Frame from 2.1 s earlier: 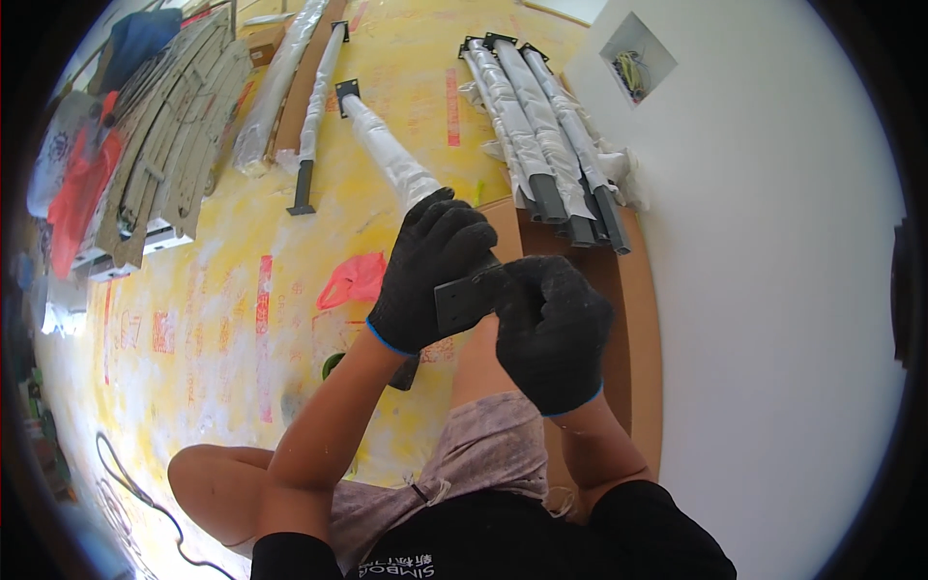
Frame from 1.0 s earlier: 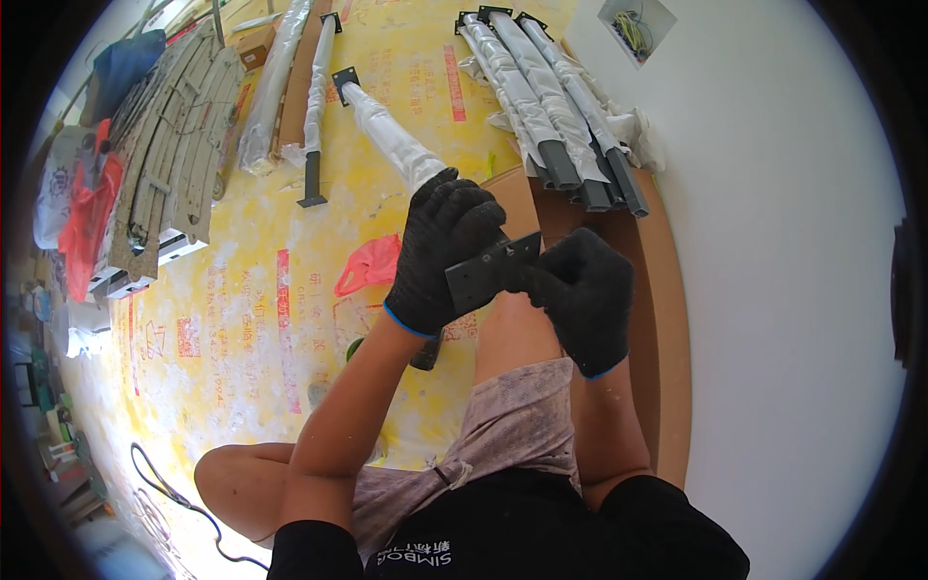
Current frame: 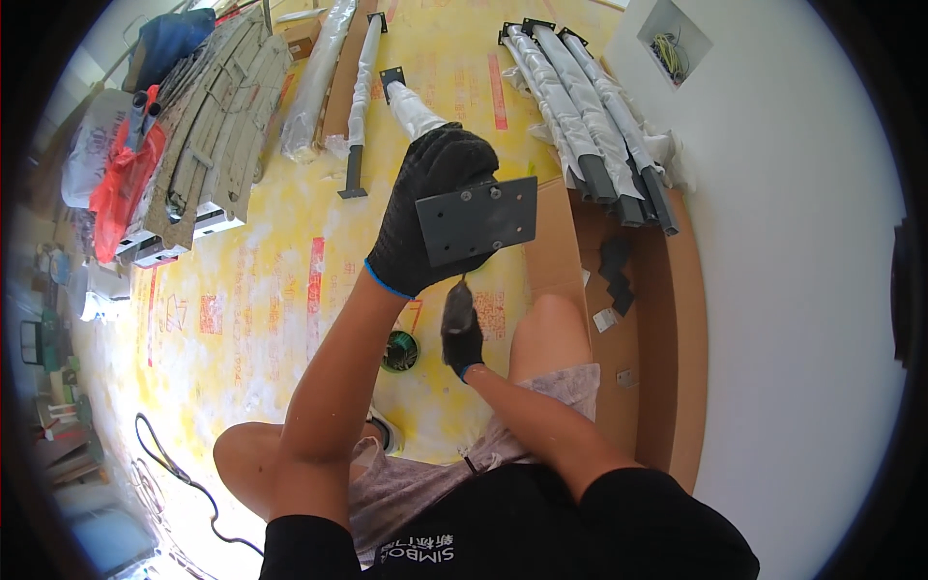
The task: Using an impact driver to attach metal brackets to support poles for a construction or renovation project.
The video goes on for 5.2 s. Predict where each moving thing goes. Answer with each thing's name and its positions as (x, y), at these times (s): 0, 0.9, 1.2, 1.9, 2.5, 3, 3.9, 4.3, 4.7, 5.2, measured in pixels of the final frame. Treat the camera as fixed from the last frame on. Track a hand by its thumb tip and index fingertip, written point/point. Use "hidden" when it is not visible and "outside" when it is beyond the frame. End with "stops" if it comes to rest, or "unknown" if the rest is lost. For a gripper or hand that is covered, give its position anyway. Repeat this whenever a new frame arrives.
white-wrapped metal pole with end plates: (419, 120) (434, 157) (433, 158) (438, 159) (438, 157) (429, 154) (338, 77) (264, 181) (226, 265) (204, 339)
black cordless impact driver: (458, 310) (638, 393) (635, 390) (631, 384) (615, 385) (596, 410) (550, 337) (603, 355) (573, 299) (458, 303)
left hand: (501, 224)/(492, 174) (517, 251)/(525, 215) (520, 256)/(526, 219) (537, 263)/(537, 225) (532, 259)/(533, 226) (517, 252)/(520, 218) (323, 53)/(301, 19) unknown
right hand: (450, 321)/(453, 313) (621, 392)/(620, 356) (604, 408)/(615, 362) (605, 415)/(611, 377) (602, 407)/(619, 359) (580, 432)/(606, 351) (536, 319)/(552, 290) (579, 317)/(592, 287) (563, 274)/(568, 254) (472, 299)/(481, 263)

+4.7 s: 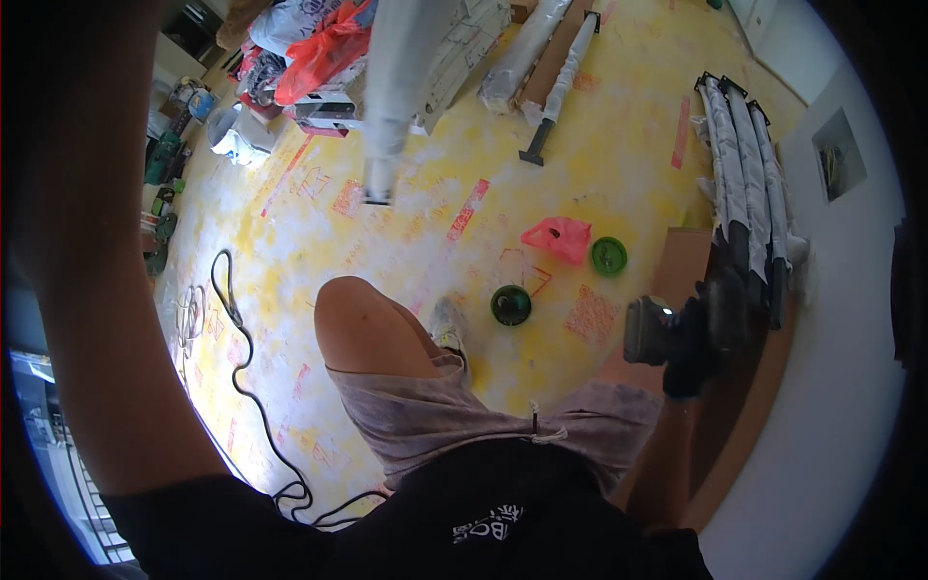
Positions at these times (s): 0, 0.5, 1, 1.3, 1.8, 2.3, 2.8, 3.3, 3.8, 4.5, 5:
white-wrapped metal pole with end plates: (458, 142) (387, 192) (407, 218) (397, 225) (429, 232) (407, 226) (405, 222) (403, 225) (399, 227) (388, 223) (386, 221)
black cordless impact driver: (703, 319) (619, 273) (573, 272) (565, 293) (572, 294) (572, 294) (572, 294) (572, 294) (572, 294) (566, 314) (625, 322)
right hand: (690, 311)/(701, 298) (609, 295)/(631, 268) (564, 301)/(563, 283) (566, 334)/(563, 314) (605, 255)/(610, 256) (609, 229)/(607, 233) (498, 294)/(499, 283) (492, 291)/(494, 282) (492, 295)/(494, 284) (556, 329)/(558, 303) (603, 330)/(598, 297)

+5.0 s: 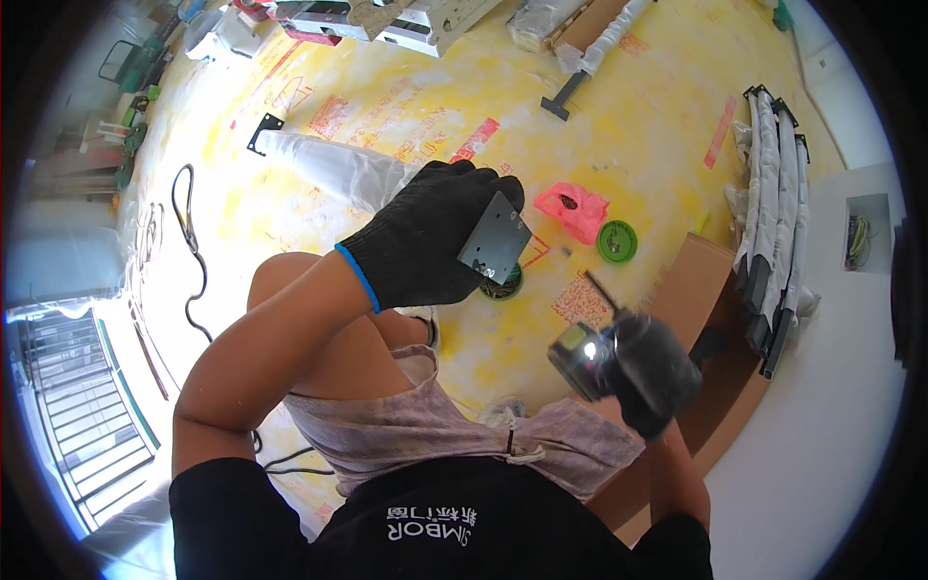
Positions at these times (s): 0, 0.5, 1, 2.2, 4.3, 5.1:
white-wrapped metal pole with end plates: (355, 174) (360, 177) (359, 178) (360, 180) hidden (615, 94)
black cordless impact driver: (638, 362) (618, 399) (630, 393) (627, 378) hidden (593, 303)
left hand: (490, 256)/(509, 226) (491, 259)/(512, 223) (499, 264)/(518, 225) (505, 268)/(519, 221) unknown
right hand: (607, 356)/(614, 318) (586, 380)/(584, 369) (594, 396)/(593, 370) (608, 388)/(593, 351) (715, 95)/(576, 79) (608, 96)/(597, 94)

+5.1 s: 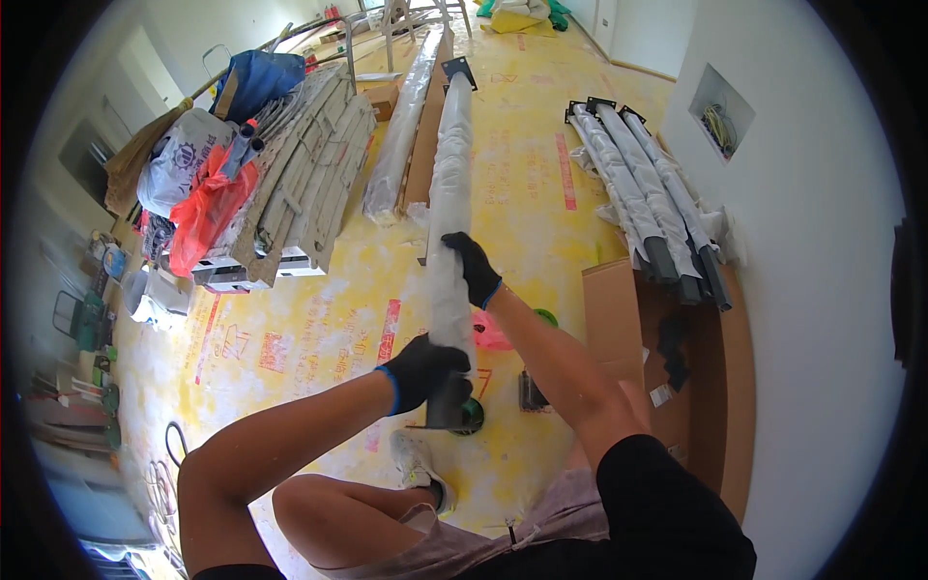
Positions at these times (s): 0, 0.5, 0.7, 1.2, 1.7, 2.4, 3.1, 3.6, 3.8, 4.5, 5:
white-wrapped metal pole with end plates: (450, 232) (461, 170) (479, 156) (470, 161) (462, 164) (464, 172) (479, 177) stops
green cup of screws: (470, 416) (470, 416) (470, 416) (470, 416) (470, 416) (470, 416) (470, 416) (470, 416) (454, 417) (464, 279) (533, 273)
long open cardboard box: (674, 377) (674, 377) (674, 377) (674, 377) (674, 377) (674, 377) (661, 404) (664, 414) (651, 405) (654, 412) (650, 425)
left hand: (467, 355)/(469, 348) (467, 245)/(463, 248) (487, 224)/(483, 228) (483, 215)/(479, 219) (473, 227)/(469, 229) (477, 236)/(460, 218) (481, 336)/(508, 314) (463, 389)/(470, 376) (447, 411)/(450, 395) (439, 272)/(438, 278) (509, 266)/(509, 270)
right hand: (448, 235)/(442, 238) (538, 305)/(549, 285) (622, 358)/(631, 340) (632, 453)/(651, 443) (627, 456)/(651, 448) (625, 432)/(656, 431) (625, 419)/(646, 414) (620, 423)/(635, 419) (619, 419)/(632, 415) (612, 430)/(620, 432) (621, 408)/(620, 433)

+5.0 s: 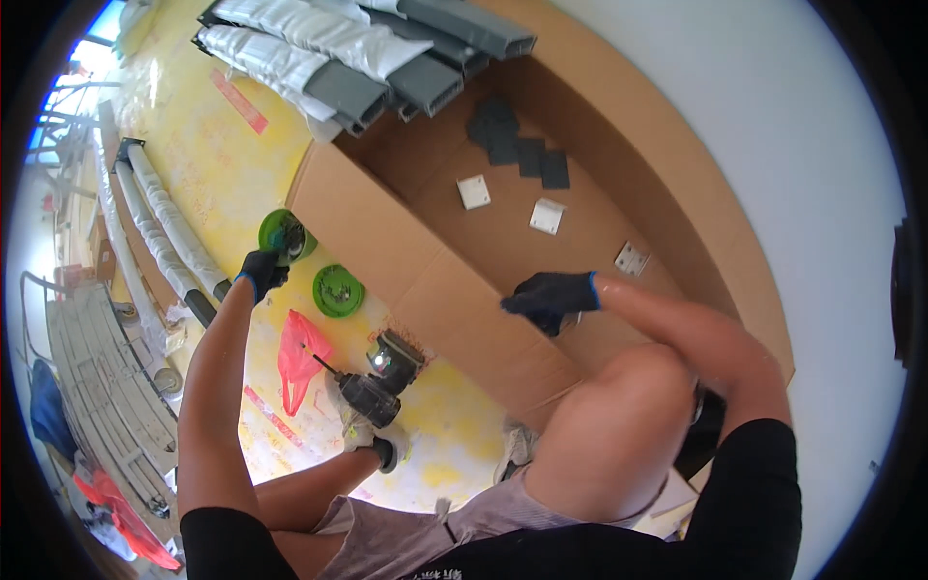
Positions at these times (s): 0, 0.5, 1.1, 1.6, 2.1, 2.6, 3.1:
black cordless impact driver: (377, 389) (377, 389) (383, 340) (376, 336) stops
shallow green lid with screws: (338, 291) (338, 291) (338, 291) (338, 291) (338, 291) (338, 291) (266, 289)
dark gray metal plate: (555, 170) (555, 170) (555, 170) (555, 170) (562, 161) (580, 190) (513, 220)
long open cardboard box: (566, 261) (551, 268) (561, 258) (540, 265) stops
left hand: (271, 250)/(275, 252) (309, 355)/(324, 377) (383, 317)/(384, 328) (372, 303)/(374, 314) (299, 306)/(296, 289) (313, 297)/(304, 292) (241, 277)/(236, 281)
right hand: (496, 305)/(529, 321) (489, 323)/(519, 291) (500, 301)/(499, 290) (487, 227)/(502, 249) (553, 177)/(570, 156) (579, 216)/(592, 218) (528, 239)/(526, 201)

